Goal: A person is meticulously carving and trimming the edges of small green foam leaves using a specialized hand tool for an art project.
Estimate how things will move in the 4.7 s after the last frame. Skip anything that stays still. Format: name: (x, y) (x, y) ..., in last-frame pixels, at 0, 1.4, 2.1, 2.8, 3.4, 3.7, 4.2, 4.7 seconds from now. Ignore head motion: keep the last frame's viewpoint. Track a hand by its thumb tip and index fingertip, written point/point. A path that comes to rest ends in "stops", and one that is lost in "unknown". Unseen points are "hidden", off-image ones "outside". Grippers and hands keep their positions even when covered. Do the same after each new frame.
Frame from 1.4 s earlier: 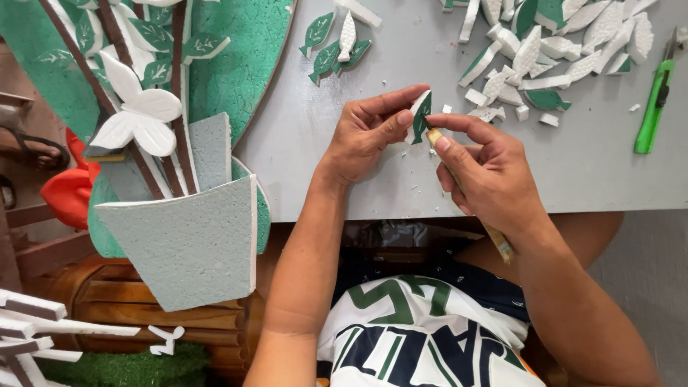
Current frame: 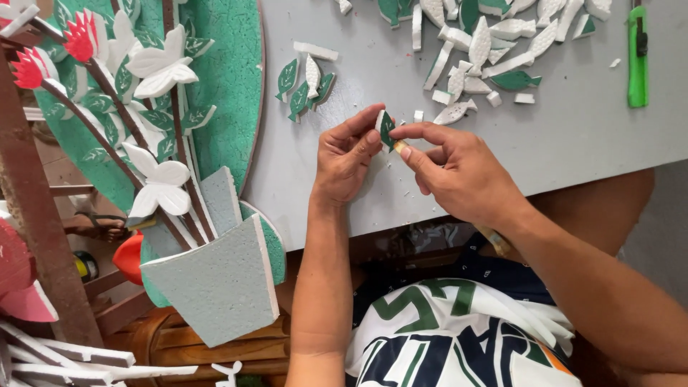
wooden-handled carving knife: (449, 197) (420, 168) (425, 159) (420, 165) stops
green foam leaf with carved veins: (385, 129) (359, 106) (359, 108) (356, 115) stops
left hand: (375, 135)/(374, 106) (350, 109)/(342, 81) (353, 110)/(347, 81) (350, 118)/(349, 96) stops
right hand: (407, 148)/(388, 136) (399, 122)/(382, 106) (399, 115)/(385, 99) (389, 123)/(382, 112) (388, 131)/(383, 119) (394, 127)/(387, 115) (392, 127)/(384, 117) (388, 131)/(385, 118)

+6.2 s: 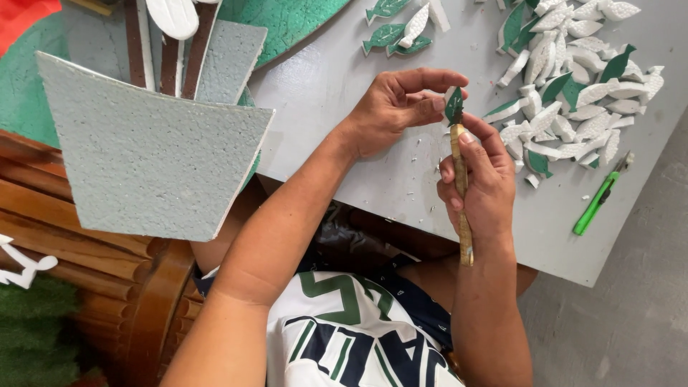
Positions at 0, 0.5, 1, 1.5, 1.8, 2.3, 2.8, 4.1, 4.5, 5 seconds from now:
wooden-handled carving knife: (462, 190) (459, 195) (446, 199) (468, 194) (466, 193) (468, 195) (467, 199) (470, 202) (475, 206) (471, 202)
green foam leaf with carved veins: (454, 105) (452, 102) (451, 100) (450, 110) (449, 111) (452, 113) (450, 116) stops
left hand: (446, 105)/(463, 84) (445, 101)/(463, 77) (444, 96)/(462, 70) (446, 101)/(467, 81) (447, 103)/(468, 85) (448, 104)/(468, 89) (448, 107)/(469, 89) (448, 108)/(468, 95) stops
right hand: (465, 136)/(459, 119) (462, 143)/(457, 128) (452, 155)/(464, 110) (464, 142)/(454, 132) (461, 141)/(452, 128) (461, 142)/(450, 130) (459, 145)/(446, 133) (461, 147)/(449, 134) (470, 150)/(457, 138) (462, 148)/(450, 135)

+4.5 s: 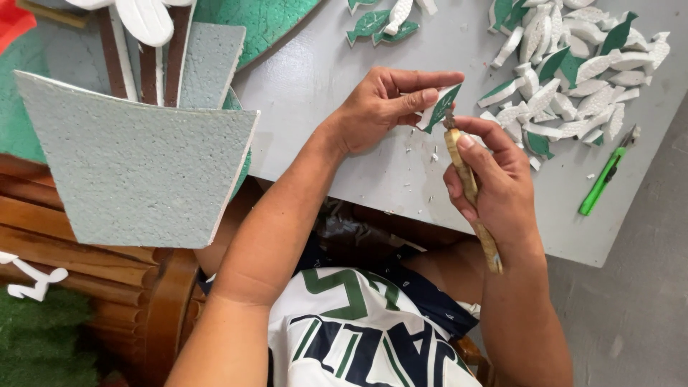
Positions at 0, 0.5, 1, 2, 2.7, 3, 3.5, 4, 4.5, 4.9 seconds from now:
green foam leaf with carved veins: (441, 108) (440, 107) (441, 105) (440, 91) (433, 84) (433, 79) (435, 81) (368, 18) (373, 8) (373, 8)
left hand: (436, 97)/(459, 79) (438, 97)/(460, 80) (439, 95)/(459, 77) (431, 85)/(455, 57) (438, 80)/(443, 47) (437, 85)/(443, 42) (442, 89)/(446, 44) (369, 31)/outside outside outside
right hand: (463, 138)/(449, 125) (455, 135)/(442, 123) (459, 140)/(445, 128) (484, 143)/(471, 134) (487, 159)/(478, 135) (487, 162)/(477, 140) (489, 162)/(478, 139) (489, 158)/(478, 136) (487, 156)/(477, 145) (491, 161)/(479, 145)

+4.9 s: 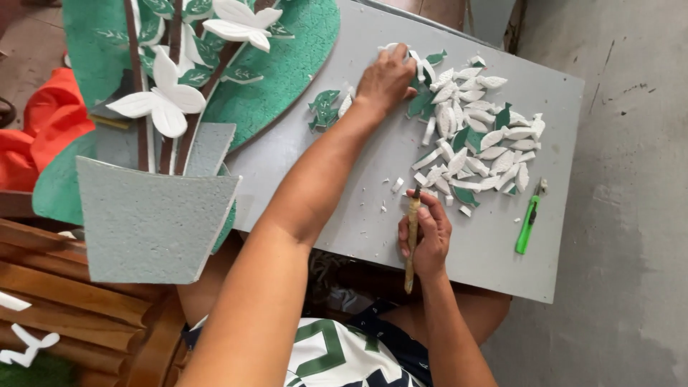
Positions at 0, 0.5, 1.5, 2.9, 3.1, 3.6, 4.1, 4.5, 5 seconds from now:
wooden-handled carving knife: (413, 239) (406, 233) (399, 216) (404, 221) (405, 223) (403, 227) (402, 234) (403, 238) (406, 224)
plain green foam leaf: (412, 73) (373, 153) (369, 162) stops
left hand: (415, 92)/(402, 74) (382, 147)/(381, 150) (393, 162)/(394, 144) (380, 167)/(392, 149) stops
right hand: (423, 210)/(412, 198) (409, 205)/(405, 184) (408, 182)/(400, 160) (405, 180)/(396, 162) (404, 181)/(396, 164) (399, 182)/(392, 166) (396, 190)/(393, 170) (394, 194)/(393, 171) (403, 181)/(397, 160)

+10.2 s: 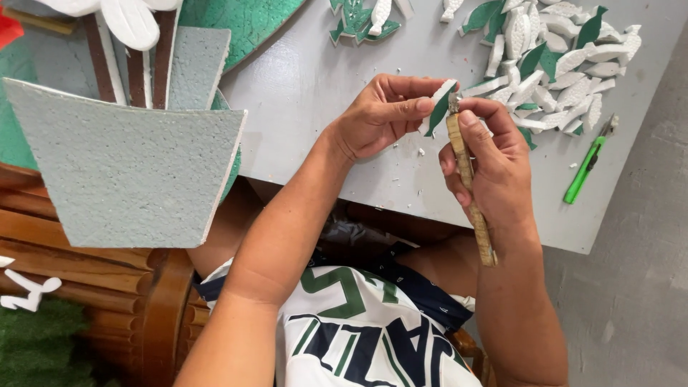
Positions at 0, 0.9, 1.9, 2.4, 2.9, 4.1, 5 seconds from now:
wooden-handled carving knife: (470, 181) (466, 194) (469, 187) (466, 195) (466, 200) (452, 188) (452, 198)
right hand: (471, 115)/(462, 103) (453, 129)/(448, 105) (462, 120)/(452, 116) (454, 129)/(448, 114) (451, 134)/(447, 113) (452, 123)/(450, 101) (446, 133)/(447, 105)

